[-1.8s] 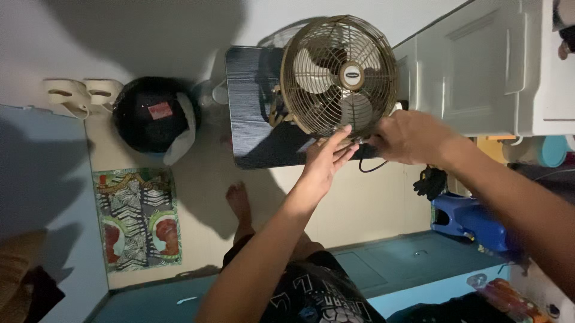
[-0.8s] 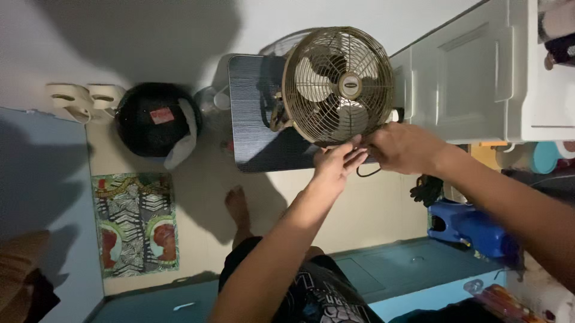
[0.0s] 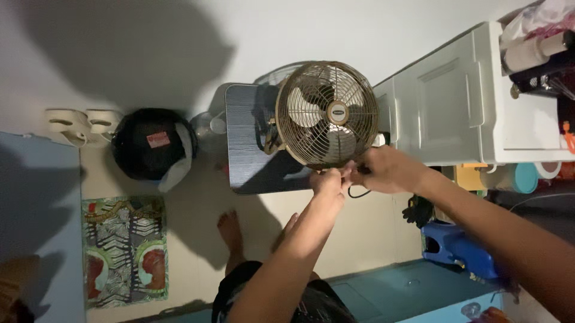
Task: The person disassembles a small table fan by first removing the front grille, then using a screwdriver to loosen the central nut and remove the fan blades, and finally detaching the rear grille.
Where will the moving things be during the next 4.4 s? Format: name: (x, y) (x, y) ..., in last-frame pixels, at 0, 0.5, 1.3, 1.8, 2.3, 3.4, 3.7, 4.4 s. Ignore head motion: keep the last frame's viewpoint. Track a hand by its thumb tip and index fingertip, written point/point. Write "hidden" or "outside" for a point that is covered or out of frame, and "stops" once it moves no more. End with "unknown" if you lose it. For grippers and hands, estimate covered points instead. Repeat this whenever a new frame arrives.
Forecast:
black-handled screwdriver: (362, 169) hidden hidden hidden (368, 158) (365, 162) (366, 163) (369, 165)
left hand: (341, 171)/(329, 161) (348, 167)/(342, 160) (342, 167)/(339, 159) (339, 165)/(341, 160) (337, 182)/(339, 159) (333, 181)/(337, 161) (334, 181)/(336, 160) (333, 175)/(336, 165)
right hand: (355, 177)/(352, 174) (361, 171)/(366, 173) (355, 174)/(358, 170) (356, 175)/(371, 169) (388, 168)/(386, 163) (383, 173)/(361, 154) (381, 171)/(369, 155) (373, 166)/(365, 155)

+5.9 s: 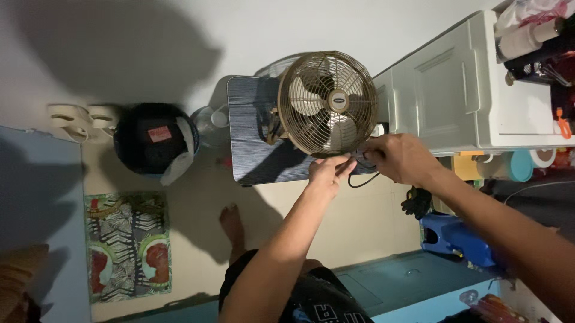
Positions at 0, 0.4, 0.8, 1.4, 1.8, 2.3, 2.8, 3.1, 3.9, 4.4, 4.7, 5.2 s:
black-handled screwdriver: (368, 155) (361, 159) hidden hidden hidden hidden hidden hidden hidden (357, 156) (359, 155) (359, 160)
left hand: (346, 157)/(344, 154) (345, 158)/(344, 156) (347, 157)/(345, 154) (342, 157)/(345, 152) (338, 155)/(342, 154) (338, 154)/(342, 151) (332, 152)/(341, 154) (336, 152)/(341, 150) (333, 153)/(341, 151) (325, 165)/(326, 160) (326, 163)/(325, 157) (323, 158)/(322, 159)
right hand: (371, 154)/(362, 147) (365, 157)/(368, 154) (357, 162)/(362, 158) (351, 168)/(355, 163) (351, 166)/(354, 155) (350, 164)/(354, 152) (355, 165)/(358, 161) (366, 168)/(352, 168) (364, 163)/(359, 150) (371, 164)/(356, 144) (375, 168)/(364, 147) (370, 165)/(350, 151)

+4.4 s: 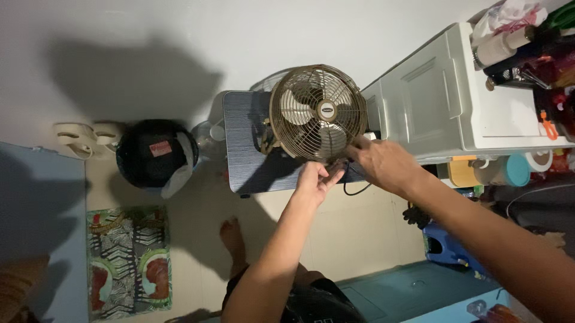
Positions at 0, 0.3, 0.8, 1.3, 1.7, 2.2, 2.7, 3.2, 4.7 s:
left hand: (323, 172)/(324, 168) (325, 171)/(323, 165) (322, 166)/(320, 167) (323, 165)/(321, 165) (325, 165)/(330, 162) (335, 158)/(339, 156) (330, 165)/(337, 163) (320, 173)/(323, 171) (322, 178)/(328, 179)
right hand: (365, 167)/(349, 148) (368, 171)/(357, 151) (363, 167)/(344, 155) (356, 172)/(355, 155) (364, 176)/(350, 156) (364, 171)/(360, 163) (358, 168)/(361, 167) (364, 178)/(367, 175) (362, 188)/(363, 180)

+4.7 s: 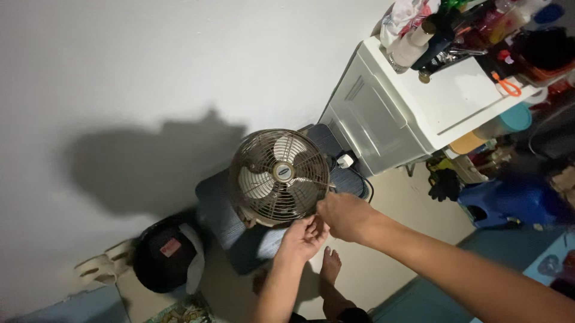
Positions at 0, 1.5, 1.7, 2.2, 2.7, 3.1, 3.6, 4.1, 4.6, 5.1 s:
bronze table fan: (279, 177) (264, 174) stops
black-handled screwdriver: hidden (323, 218) (324, 221) (352, 196) (373, 189) (414, 174) (462, 123) (436, 111) (424, 101) (437, 100)
left hand: (310, 218)/(314, 217) (299, 219)/(306, 216) (292, 220)/(298, 217) (314, 178)/(317, 173) (346, 156)/(349, 156) (380, 141)/(379, 142) (418, 120)/(415, 120) (426, 111)/(419, 109) (328, 138)/(322, 136) (236, 154)/(235, 150)
right hand: (333, 226)/(332, 217) (332, 234)/(316, 215) (339, 235)/(330, 224) (351, 212)/(346, 196) (383, 194)/(376, 208) (430, 174)/(414, 181) (484, 117)/(479, 113) (452, 108)/(449, 104) (428, 110)/(429, 95) (391, 101)/(392, 91)

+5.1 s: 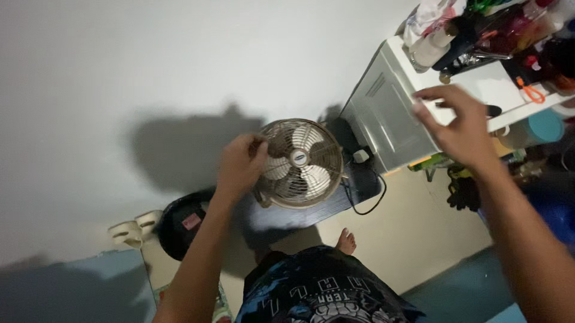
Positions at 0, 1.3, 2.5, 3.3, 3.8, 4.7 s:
left hand: (262, 146)/(261, 143) (269, 176)/(244, 149) (278, 199)/(253, 176) (297, 163)/(294, 155) (298, 160)/(293, 152) (292, 133)/(288, 139)
right hand: (413, 108)/(415, 98) (331, 150)/(331, 151) (315, 155)/(329, 151) (328, 164)/(340, 141) (339, 142)/(336, 148) (334, 140)/(343, 155)

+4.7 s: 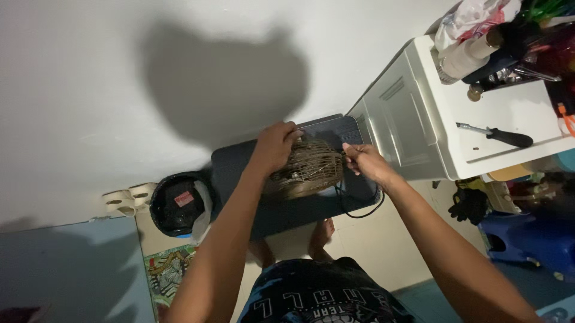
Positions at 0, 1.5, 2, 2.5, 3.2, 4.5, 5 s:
left hand: (299, 132)/(293, 137) (301, 158)/(297, 158) (296, 182)/(286, 140) (291, 147)/(273, 124) (251, 144)/(251, 139) (260, 150)/(244, 139) (261, 147)/(243, 139)
right hand: (344, 144)/(351, 162) (341, 145)/(343, 160) (326, 175)/(342, 151) (324, 181)/(332, 185) (342, 189)/(333, 189) (335, 194)/(333, 199) (341, 182)/(335, 195)

